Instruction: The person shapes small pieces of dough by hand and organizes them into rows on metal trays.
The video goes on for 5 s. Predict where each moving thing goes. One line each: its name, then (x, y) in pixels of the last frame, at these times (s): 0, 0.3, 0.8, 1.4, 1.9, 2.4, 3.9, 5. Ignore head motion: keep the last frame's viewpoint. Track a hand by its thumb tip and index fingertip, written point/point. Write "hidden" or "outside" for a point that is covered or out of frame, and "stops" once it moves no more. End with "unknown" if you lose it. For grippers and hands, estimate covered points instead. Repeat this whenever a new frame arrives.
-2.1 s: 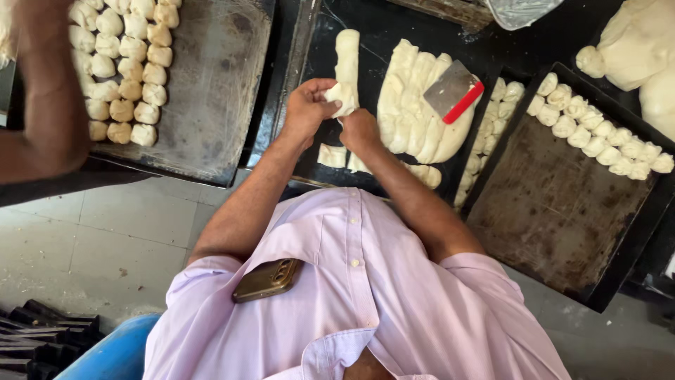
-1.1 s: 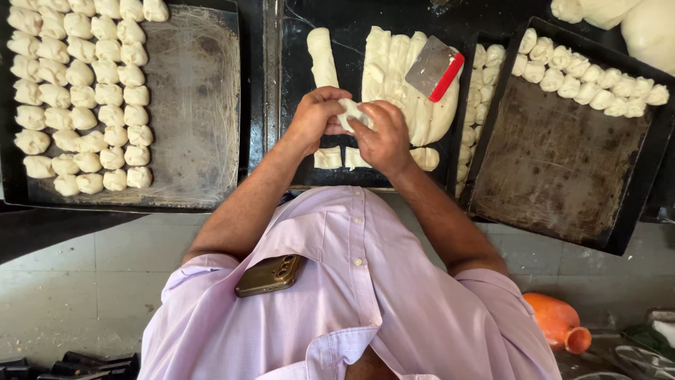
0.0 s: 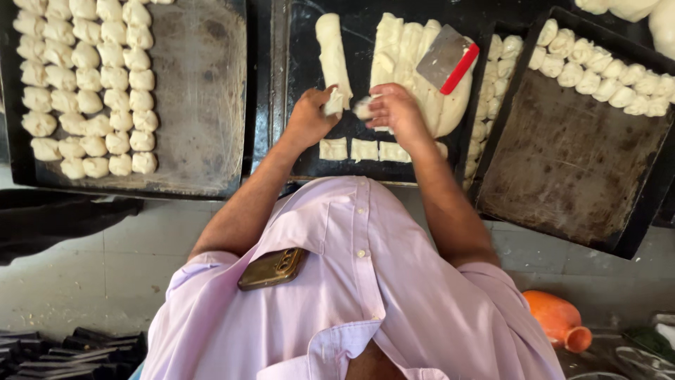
small dough piece: (334, 102) (340, 106) (343, 108) (365, 96) (536, 103) hidden hidden hidden
small dough piece: (333, 149) (333, 149) (333, 149) (333, 149) (333, 149) (333, 149) (341, 117) (319, 116)
left hand: (339, 115)/(335, 89) (340, 120)/(335, 80) (333, 109)/(344, 97) (358, 97)/(358, 90) (359, 107)/(359, 99) (328, 129)/(330, 123) (348, 121)/(347, 106) (324, 116)/(325, 118)
right hand: (380, 109)/(372, 100) (353, 102)/(356, 99) (350, 121)/(345, 108) (363, 118)/(368, 107) (511, 109)/(542, 92) outside (348, 128)/(355, 114) (369, 173)/(374, 166)

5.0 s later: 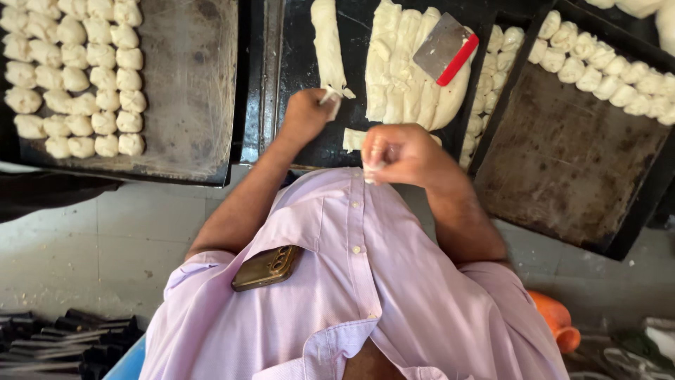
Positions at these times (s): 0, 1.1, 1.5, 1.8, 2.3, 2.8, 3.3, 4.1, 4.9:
small dough piece: (330, 102) (374, 108) (549, 93) (533, 87) (546, 86) stops
small dough piece: (354, 139) (354, 139) (354, 139) (358, 145) (355, 115) (359, 116) (364, 108) (397, 118) (559, 93)
left hand: (336, 103)/(336, 106) (366, 112)/(376, 101) (356, 126)/(354, 122) (358, 151)/(348, 133) (352, 113)/(348, 101) (366, 117)/(365, 105) (380, 114)/(380, 98) (389, 122)/(398, 112) (369, 115)/(371, 109)
right hand: (378, 164)/(383, 157) (376, 116)/(383, 98) (544, 101)/(564, 97) (560, 87)/(559, 89) (409, 115)/(411, 108) (368, 119)/(374, 108) (386, 109)/(380, 97) (409, 126)/(418, 110) (587, 103)/(589, 101)

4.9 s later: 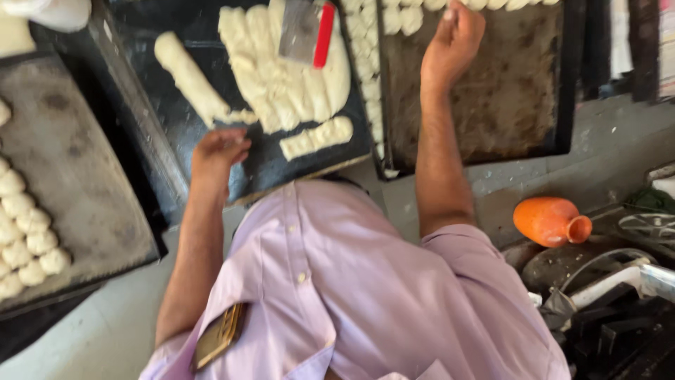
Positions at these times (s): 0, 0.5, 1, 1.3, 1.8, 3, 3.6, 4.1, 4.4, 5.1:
small dough piece: (295, 146) (290, 147) (250, 145) (204, 138) (224, 145) (240, 132) (410, 44) (444, 14) stops
small dough piece: (322, 136) (322, 136) (322, 136) (322, 136) (322, 136) (322, 136) (322, 136) (322, 136) (325, 129) (282, 149)
left hand: (240, 140)/(241, 132) (255, 147)/(250, 135) (245, 145)/(245, 134) (205, 143)/(201, 134) (220, 148)/(222, 133) (236, 136)/(237, 116) (242, 139)/(242, 130) (257, 133)/(259, 124) (256, 131)/(258, 124) (280, 157)/(269, 145)
right hand: (437, 19)/(438, 16) (292, 150)/(294, 143) (249, 132)/(252, 128) (236, 124)/(231, 119) (222, 148)/(214, 128) (243, 151)/(232, 143) (413, 54)/(430, 38) (487, 7)/(491, 7) (334, 120)/(334, 114) (283, 143)/(285, 137)

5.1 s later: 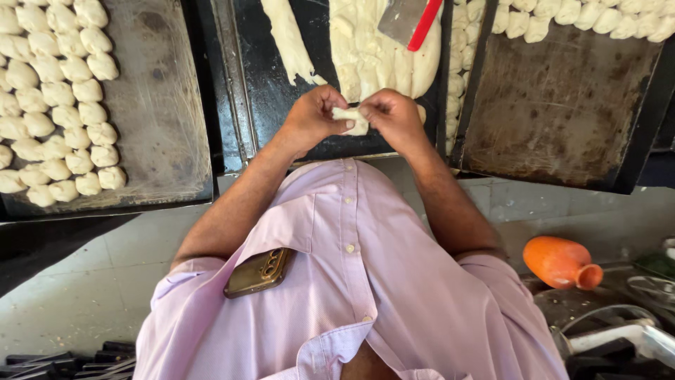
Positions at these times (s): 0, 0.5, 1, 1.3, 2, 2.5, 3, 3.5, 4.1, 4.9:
small dough piece: (351, 118) (356, 104) (343, 105) (304, 89) (319, 83) (362, 84) (501, 53) (563, 27) stops
small dough piece: (421, 114) (421, 114) (421, 114) (421, 114) (421, 114) (421, 114) (421, 114) (421, 114) (375, 108) (280, 95)
left hand: (352, 124)/(345, 109) (345, 109)/(356, 94) (340, 116)/(343, 99) (314, 90)/(310, 93) (328, 82)/(328, 69) (347, 88)/(356, 73) (356, 82)/(358, 74) (336, 92)/(339, 83) (337, 97)/(335, 83) (276, 92)/(272, 81)
right hand: (359, 111)/(362, 106) (354, 107)/(361, 92) (342, 103)/(345, 98) (366, 132)/(361, 131) (334, 99)/(328, 84) (370, 102)/(375, 87) (501, 67)/(525, 48) (605, 38)/(610, 37) (376, 104)/(379, 91) (310, 62)/(306, 61)

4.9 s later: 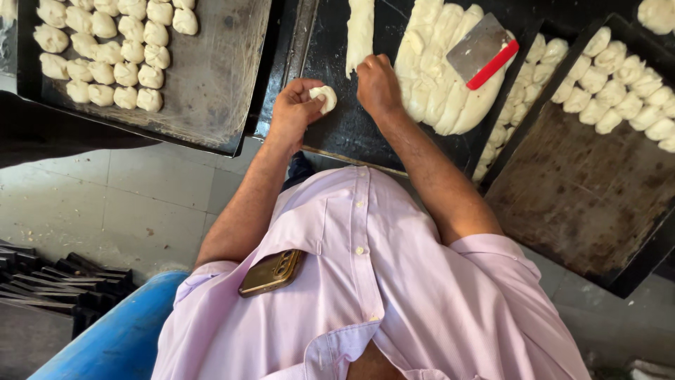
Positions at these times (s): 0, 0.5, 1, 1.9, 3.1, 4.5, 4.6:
small dough piece: (323, 98) (341, 89) (363, 109) (380, 110) (612, 127) (637, 128) (637, 128)
long dough strip: (415, 44) (415, 44) (415, 44) (415, 44) (415, 44) (399, 53) (396, 57)
left hand: (323, 97)/(322, 86) (345, 92)/(340, 81) (369, 107)/(375, 90) (379, 107)/(385, 95) (377, 114)/(378, 107) (355, 96)/(353, 89) (369, 98)/(362, 79)
right hand: (363, 77)/(359, 74) (368, 114)/(363, 100) (373, 113)/(379, 100) (384, 129)/(390, 116) (624, 127)/(634, 131) (401, 14)/outside (395, 32)/(413, 13)

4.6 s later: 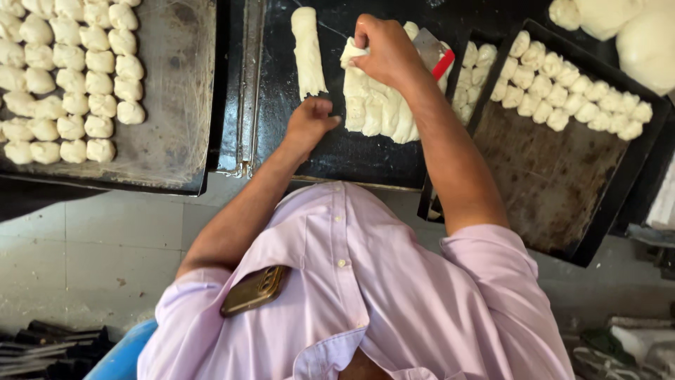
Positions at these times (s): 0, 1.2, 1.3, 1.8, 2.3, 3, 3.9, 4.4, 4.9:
long dough strip: (355, 84) (417, 168) (420, 170) (409, 165) (428, 158) (452, 157) stops
metal dough scraper with red handle: (433, 55) (433, 55) (433, 55) hidden hidden (498, 66) (402, 146) (419, 153) (440, 158)
left hand: (339, 121)/(329, 106) (368, 170)/(356, 169) (367, 170)/(354, 170) (358, 162)/(348, 157) (348, 146)/(348, 141) (322, 168)/(317, 162) (349, 142)/(345, 138) (354, 144)/(351, 139) (357, 141)/(353, 136)
right hand: (352, 62)/(364, 45) (428, 186)/(422, 169) (422, 186)/(415, 167) (387, 182)/(377, 160) (375, 179)/(363, 156) (472, 60)/(483, 43) (405, 140)/(417, 115) (426, 144)/(434, 126) (445, 148)/(454, 133)

